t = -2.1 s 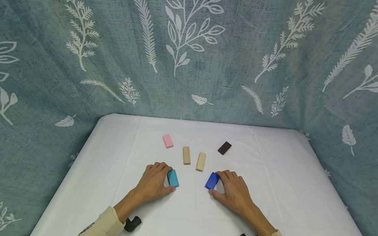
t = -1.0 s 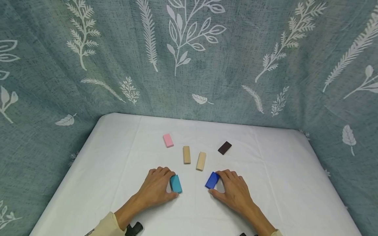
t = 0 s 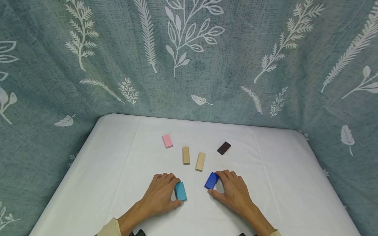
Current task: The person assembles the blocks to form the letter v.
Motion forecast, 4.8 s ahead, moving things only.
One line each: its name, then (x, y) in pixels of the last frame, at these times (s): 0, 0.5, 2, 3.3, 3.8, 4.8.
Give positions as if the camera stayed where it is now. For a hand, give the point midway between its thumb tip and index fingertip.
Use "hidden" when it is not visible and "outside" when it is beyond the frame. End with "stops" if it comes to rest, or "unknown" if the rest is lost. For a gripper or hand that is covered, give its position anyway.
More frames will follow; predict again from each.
dark blue block: (211, 181) (211, 181) (211, 182) (207, 188) (205, 192) (203, 196)
right hand: (216, 179) (216, 179) (216, 180) (212, 186) (210, 189) (207, 194)

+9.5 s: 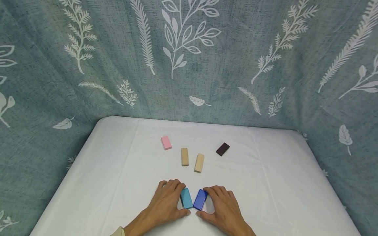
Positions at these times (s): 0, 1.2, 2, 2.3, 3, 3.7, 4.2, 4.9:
left hand: (192, 196) (198, 197) (202, 209) (204, 210) (206, 218) stops
right hand: (205, 198) (206, 194) (208, 189) (209, 187) (213, 179) (213, 173) (211, 170) (210, 167)

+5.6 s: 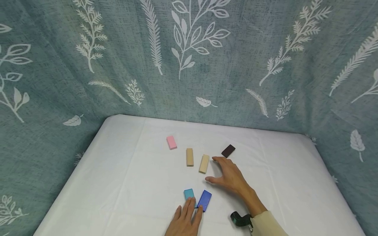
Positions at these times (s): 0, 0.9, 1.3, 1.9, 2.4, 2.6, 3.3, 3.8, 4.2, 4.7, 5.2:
pale wooden block: (204, 164) (204, 164) (204, 164) (204, 164) (204, 163) (204, 163) (204, 163) (205, 164) (207, 165) (209, 168) (212, 173)

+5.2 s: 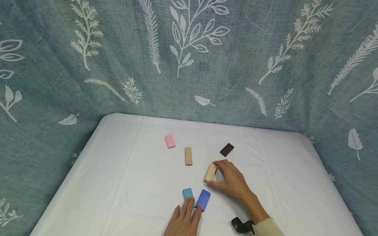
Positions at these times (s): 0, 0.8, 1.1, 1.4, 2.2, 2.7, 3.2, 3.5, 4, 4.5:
pale wooden block: (211, 172) (212, 179) (212, 180) stops
right hand: (214, 170) (215, 176) stops

